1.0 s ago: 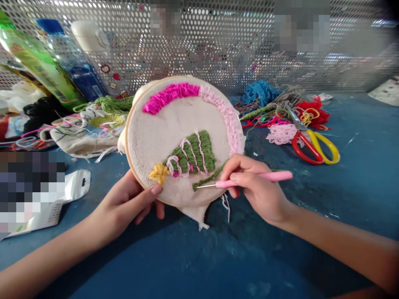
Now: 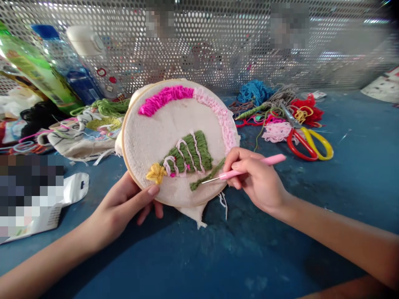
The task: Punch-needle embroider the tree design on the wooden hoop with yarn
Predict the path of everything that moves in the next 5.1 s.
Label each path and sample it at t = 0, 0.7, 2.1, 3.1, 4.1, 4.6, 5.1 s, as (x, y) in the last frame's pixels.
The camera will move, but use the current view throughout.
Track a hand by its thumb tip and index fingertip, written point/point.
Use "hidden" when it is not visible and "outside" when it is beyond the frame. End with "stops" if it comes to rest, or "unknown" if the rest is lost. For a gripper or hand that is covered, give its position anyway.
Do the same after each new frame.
pink punch needle: (249, 168) (229, 189) (248, 160) (249, 160) (252, 158) (248, 164) (254, 156)
right hand: (233, 167)/(229, 175) (209, 184)/(207, 189) (230, 161)/(231, 168) (232, 159)/(232, 166) (235, 158)/(235, 165) (223, 167)/(222, 174) (239, 155)/(238, 160)

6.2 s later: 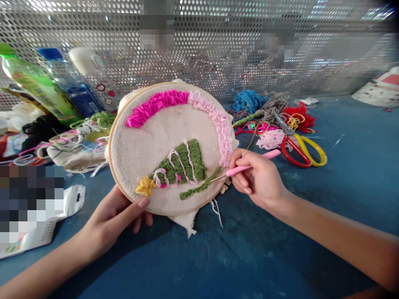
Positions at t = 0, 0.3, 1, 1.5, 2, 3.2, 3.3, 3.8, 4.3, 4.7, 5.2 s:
wooden embroidery hoop with tree design: (171, 149) (170, 150) (171, 151) (168, 151) (169, 151) (166, 149) (167, 151) (171, 153) (170, 151) (169, 151) (159, 145)
pink punch needle: (250, 164) (248, 165) (252, 157) (234, 170) (252, 156) (244, 161) (235, 174) (250, 151) (242, 157) (254, 150) (242, 175)
left hand: (148, 198)/(146, 203) (146, 202)/(146, 209) (147, 200)/(145, 204) (147, 200)/(146, 204) (147, 198)/(145, 202) (147, 202)/(145, 208) (148, 200)/(145, 206) (148, 192)/(144, 197) (145, 195)/(142, 201) (144, 196)/(141, 202) (145, 206)/(143, 224)
right hand: (236, 163)/(236, 168) (231, 165)/(231, 172) (237, 156)/(237, 164) (214, 172)/(216, 177) (236, 156)/(234, 163) (222, 164)/(223, 170) (216, 171)/(217, 173) (239, 149)/(238, 154) (225, 159)/(223, 166) (242, 148)/(241, 154) (224, 168)/(222, 173)

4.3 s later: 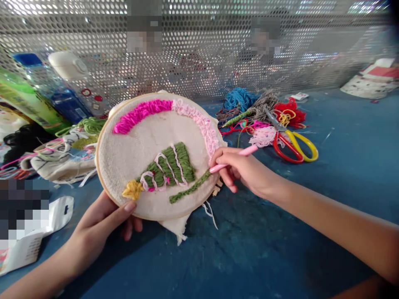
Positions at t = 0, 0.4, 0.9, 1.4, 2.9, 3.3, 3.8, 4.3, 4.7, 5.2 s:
wooden embroidery hoop with tree design: (160, 156) (159, 156) (148, 151) (157, 152) (151, 148) (157, 151) (159, 160) (156, 159) (151, 156) (159, 160)
pink punch needle: (233, 159) (244, 151) (234, 178) (246, 150) (243, 161) (250, 152) (237, 170) (248, 163) (234, 169) (248, 155)
left hand: (135, 204)/(132, 211) (134, 205)/(132, 211) (135, 216)/(134, 235) (135, 209)/(134, 214) (135, 209)/(135, 219) (136, 209)/(134, 214) (135, 206)/(133, 212) (132, 207)/(131, 214) (129, 206)/(128, 213) (134, 201)/(131, 208)
right hand: (217, 161)/(214, 169) (233, 149)/(232, 156) (215, 171)/(213, 176) (235, 149)/(234, 156) (226, 162)/(223, 168) (236, 151)/(236, 157) (219, 167)/(215, 172) (226, 163)/(223, 172) (215, 168)/(212, 172) (232, 155)/(227, 162)

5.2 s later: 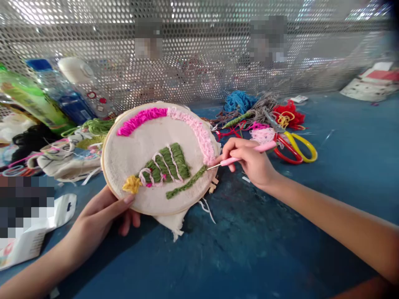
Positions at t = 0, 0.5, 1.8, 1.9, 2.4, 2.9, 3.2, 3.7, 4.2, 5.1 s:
pink punch needle: (245, 155) (229, 179) (239, 153) (236, 154) (233, 163) (232, 170) (230, 165) (238, 156) (227, 172) (226, 172)
right hand: (230, 155)/(225, 162) (212, 172)/(208, 177) (228, 152)/(226, 158) (226, 153)/(224, 159) (215, 164)/(212, 171) (212, 170)/(209, 176) (213, 165)/(209, 174) (227, 153)/(224, 161) (210, 170)/(205, 176) (209, 170)/(205, 177)

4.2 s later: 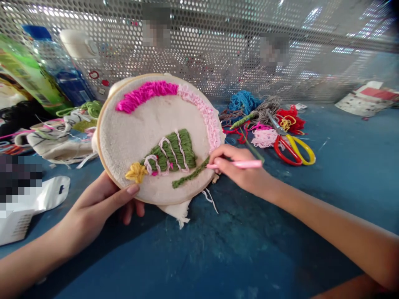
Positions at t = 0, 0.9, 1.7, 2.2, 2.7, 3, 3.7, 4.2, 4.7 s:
wooden embroidery hoop with tree design: (160, 140) (161, 144) (157, 132) (161, 143) (159, 141) (160, 140) (156, 139) (160, 146) (152, 138)
pink punch needle: (234, 164) (233, 165) (223, 183) (245, 154) (229, 163) (247, 151) (223, 179) (240, 154) (224, 172)
left hand: (140, 186)/(136, 192) (139, 184)/(136, 190) (140, 192)/(137, 203) (139, 184)/(136, 191) (138, 189)/(137, 196) (139, 188)/(136, 193) (138, 191)/(138, 199) (137, 184)/(136, 191) (139, 193)/(138, 201)
right hand: (216, 161)/(211, 167) (215, 161)/(211, 168) (209, 167)/(206, 173) (230, 150)/(226, 158) (210, 159)/(206, 166) (233, 147)/(228, 155) (205, 168)/(201, 172) (226, 151)/(223, 158) (206, 166)/(202, 171)

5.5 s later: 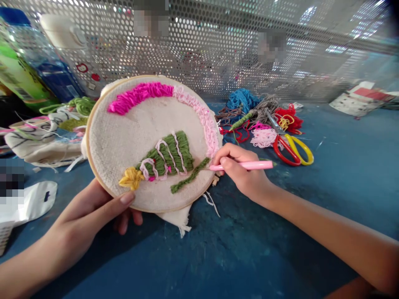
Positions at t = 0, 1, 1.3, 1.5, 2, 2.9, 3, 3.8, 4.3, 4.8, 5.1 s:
wooden embroidery hoop with tree design: (153, 144) (152, 148) (152, 148) (151, 144) (155, 147) (145, 127) (154, 136) (201, 180) (213, 170) (212, 167) (210, 158)
pink punch needle: (241, 166) (244, 158) (236, 168) (227, 183) (239, 158) (216, 177) (221, 165) (222, 176) (239, 153) (243, 167) (243, 172)
left hand: (133, 197)/(134, 204) (130, 195)/(130, 204) (130, 196)/(130, 207) (130, 206)/(131, 216) (132, 192)/(128, 198) (137, 211)/(132, 222) (131, 198)/(127, 206) (167, 166)/(159, 172) (180, 164)/(172, 156) (181, 161)/(171, 154) (182, 156)/(172, 147)
right hand: (220, 160)/(216, 170) (228, 154)/(222, 162) (218, 164)/(212, 171) (203, 174)/(199, 178) (225, 154)/(220, 161) (192, 170)/(193, 175) (195, 167)/(195, 173) (186, 189)/(203, 197) (216, 166)/(218, 172) (214, 178)/(217, 187) (210, 178)/(212, 188)

